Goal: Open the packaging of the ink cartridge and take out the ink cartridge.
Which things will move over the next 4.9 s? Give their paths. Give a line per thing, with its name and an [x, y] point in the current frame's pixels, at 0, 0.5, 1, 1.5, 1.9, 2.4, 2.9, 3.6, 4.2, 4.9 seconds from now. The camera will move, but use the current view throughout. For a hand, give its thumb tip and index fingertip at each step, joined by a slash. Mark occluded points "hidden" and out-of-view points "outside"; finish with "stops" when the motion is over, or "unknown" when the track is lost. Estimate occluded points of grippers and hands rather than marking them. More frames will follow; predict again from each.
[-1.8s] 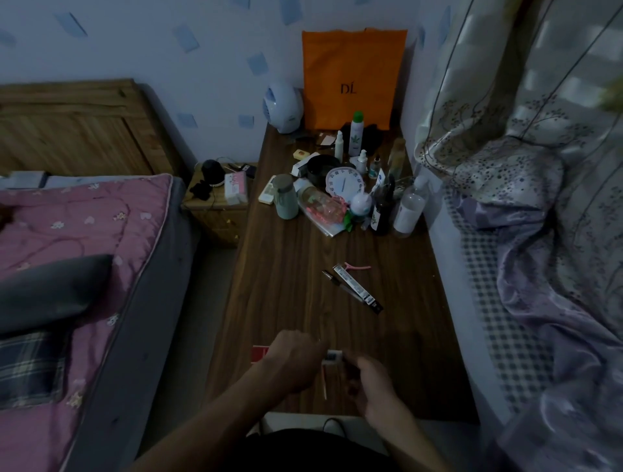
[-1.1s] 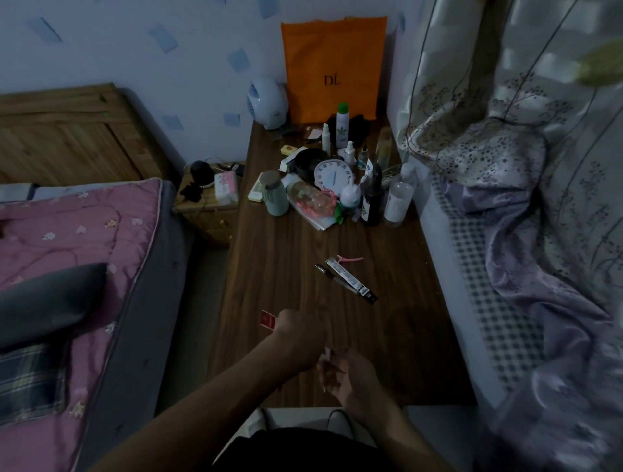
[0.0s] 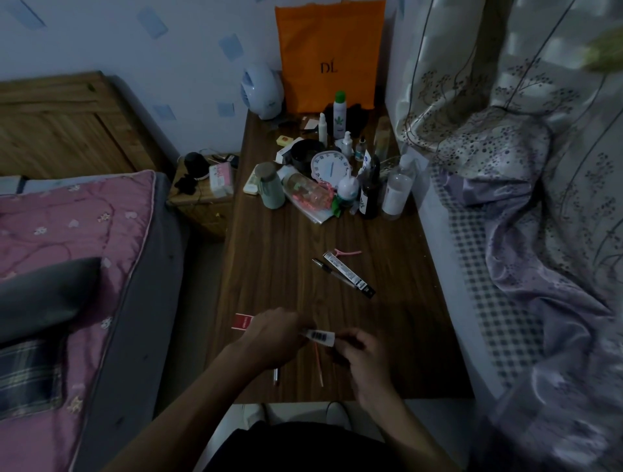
red and white refill package: [283, 330] [285, 326] [303, 319] [303, 310] [299, 309] [296, 302] [295, 303] [294, 310] [294, 319] [285, 319]
left hand: [309, 336]/[317, 322] [310, 338]/[310, 327] [322, 340]/[329, 316] [298, 304]/[306, 305] [294, 297]/[298, 297] [279, 277]/[300, 278] [272, 282]/[284, 282] [266, 296]/[274, 301] [269, 305]/[277, 311] [262, 307]/[272, 313]
right hand: [332, 342]/[332, 334] [329, 350]/[326, 346] [330, 346]/[326, 344] [333, 342]/[327, 338] [333, 338]/[331, 327] [325, 347]/[332, 336] [333, 338]/[332, 330] [340, 335]/[340, 328] [341, 337]/[340, 332] [353, 331]/[349, 330]

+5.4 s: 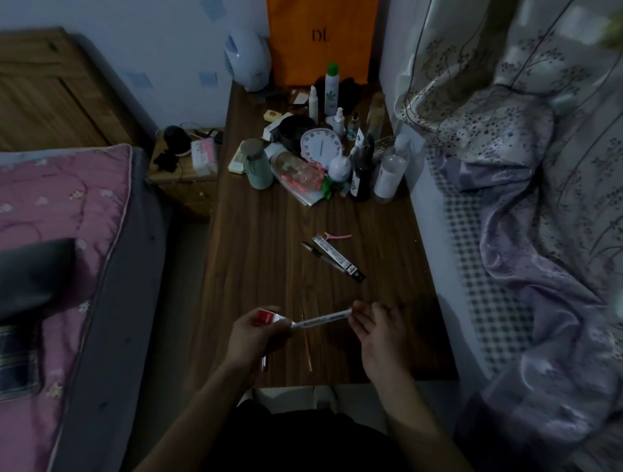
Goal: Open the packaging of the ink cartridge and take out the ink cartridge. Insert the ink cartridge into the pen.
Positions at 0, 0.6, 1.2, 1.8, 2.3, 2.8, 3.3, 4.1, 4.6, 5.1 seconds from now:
red and white refill package: [304, 322] [332, 364] [323, 366] [328, 347] [335, 348] stops
new red ink cartridge: hidden [353, 321] [398, 325] [379, 346] [374, 353] [361, 348] [324, 341] [311, 356] [317, 354] [287, 351]
left hand: [290, 324]/[282, 311] [346, 340]/[348, 336] [340, 344]/[342, 363] [330, 321]/[326, 333] [339, 334]/[327, 339] [341, 339]/[344, 358] [320, 345]/[329, 360] [308, 354]/[311, 364] [317, 352]/[315, 376] [293, 343]/[302, 358]
right hand: [372, 303]/[372, 298] [363, 301]/[366, 296] [416, 285]/[409, 283] [371, 308]/[362, 316] [368, 318]/[359, 324] [357, 310]/[351, 313] [334, 323]/[330, 322] [317, 343]/[313, 350] [325, 340]/[320, 344] [365, 332]/[363, 325]

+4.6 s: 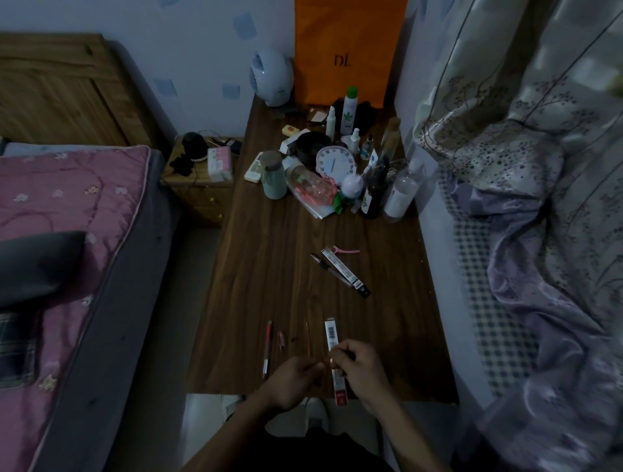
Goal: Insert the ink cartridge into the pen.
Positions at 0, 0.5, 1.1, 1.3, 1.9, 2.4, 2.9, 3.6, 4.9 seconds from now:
new red ink cartridge: [321, 364] [292, 359] [299, 362] [305, 359] [319, 353] [314, 354] [314, 362] [349, 341] [341, 278]
red pen barrel: [267, 349] [267, 349] [267, 349] [267, 349] [267, 349] [267, 349] [267, 349] [267, 345] [288, 351]
left hand: [322, 362]/[319, 386] [298, 351]/[306, 368] [305, 352]/[311, 371] [313, 351]/[321, 366] [327, 345]/[336, 355] [325, 349]/[335, 354] [322, 361]/[329, 365] [273, 344]/[262, 342] [302, 331]/[303, 356]
right hand: [330, 350]/[325, 355] [369, 347]/[367, 339] [367, 353]/[365, 347] [370, 354]/[368, 351] [372, 354]/[369, 351] [372, 353]/[374, 343] [314, 347]/[308, 352] [351, 319]/[336, 326] [365, 243]/[343, 256]

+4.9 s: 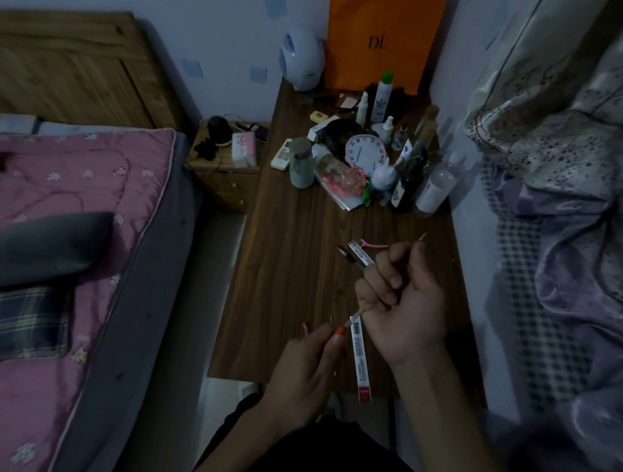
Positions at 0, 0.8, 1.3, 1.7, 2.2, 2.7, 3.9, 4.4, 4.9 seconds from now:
new red ink cartridge: [386, 278] [362, 294] [330, 311] [319, 318] [312, 322] [289, 328] [279, 331] [297, 334] [308, 339]
red pen barrel: [324, 350] [320, 346] [306, 340] [301, 341] [295, 342] [275, 351] [266, 350] [281, 351] [287, 356]
left hand: [342, 331]/[340, 356] [341, 330]/[342, 351] [323, 325]/[327, 345] [316, 324]/[324, 343] [310, 327]/[317, 343] [286, 334]/[296, 352] [281, 339]/[277, 363] [295, 343]/[286, 370] [303, 350]/[287, 373]
right hand: [412, 242]/[391, 255] [374, 268]/[351, 286] [324, 307]/[322, 295] [323, 308]/[318, 309] [317, 313]/[311, 313] [322, 323]/[319, 321] [304, 322]/[306, 330] [319, 329]/[318, 326] [317, 333]/[314, 329]

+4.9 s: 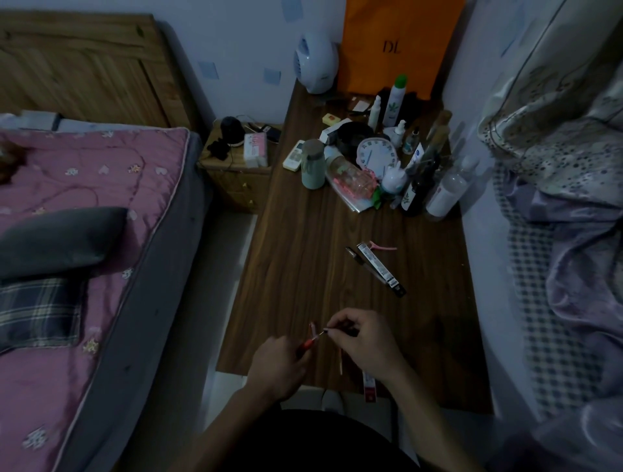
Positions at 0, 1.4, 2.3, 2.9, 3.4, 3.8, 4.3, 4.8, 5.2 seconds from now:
new red ink cartridge: [317, 337] [320, 350] hidden hidden hidden hidden hidden hidden hidden
red pen barrel: [296, 352] [299, 362] [300, 366] [298, 368] [296, 365] [295, 363] [284, 352] [270, 343] [265, 348]
small pen tip cone: [327, 329] [325, 346] [322, 352] [320, 352] [318, 348] [315, 347] [303, 336] [287, 324] [284, 329]
left hand: [312, 347]/[296, 369] [319, 354]/[297, 375] [321, 357]/[305, 382] [318, 359]/[300, 384] [318, 356]/[301, 382] [317, 354]/[294, 382] [306, 343]/[285, 372] [288, 335]/[270, 357] [279, 338]/[267, 361]
right hand: [326, 330]/[324, 326] [326, 347]/[321, 342] [323, 352]/[318, 346] [317, 352]/[313, 347] [316, 348]/[311, 343] [312, 344]/[310, 345] [302, 337]/[300, 338] [309, 322]/[311, 323] [304, 325]/[312, 324]

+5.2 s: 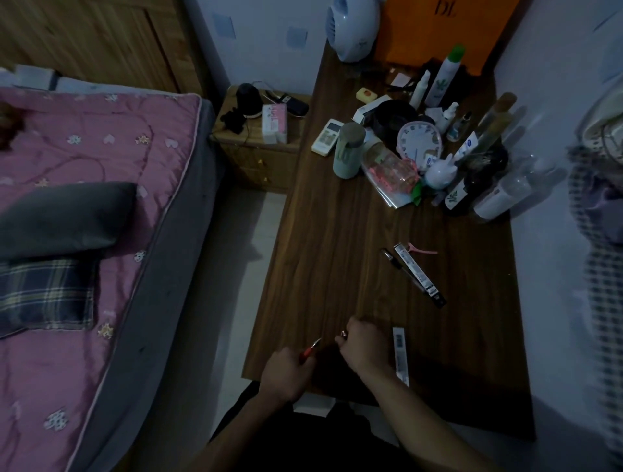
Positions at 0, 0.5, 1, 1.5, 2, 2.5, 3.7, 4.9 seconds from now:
red pen barrel: [298, 362] [302, 366] [337, 377] [350, 399] [343, 403] [333, 393] [317, 349] [334, 358]
clear red pen cap: [344, 335] [354, 330] [377, 344] [384, 365] [364, 389] [348, 377] [327, 328] [340, 332]
small pen tip cone: [317, 342] [320, 344] [358, 351] [370, 371] hidden hidden hidden hidden
left hand: [313, 353]/[300, 376] [318, 354]/[306, 380] [356, 363]/[344, 395] [370, 381]/[363, 412] [359, 393]/[348, 423] [346, 384]/[344, 407] [318, 349]/[319, 367] [383, 353]/[374, 346]
right hand: [336, 334]/[344, 333] [348, 329]/[344, 325] [373, 333]/[373, 335] [376, 367]/[372, 359] [361, 372]/[361, 393] [341, 364]/[345, 379] [435, 376]/[435, 376] [442, 371]/[446, 369]

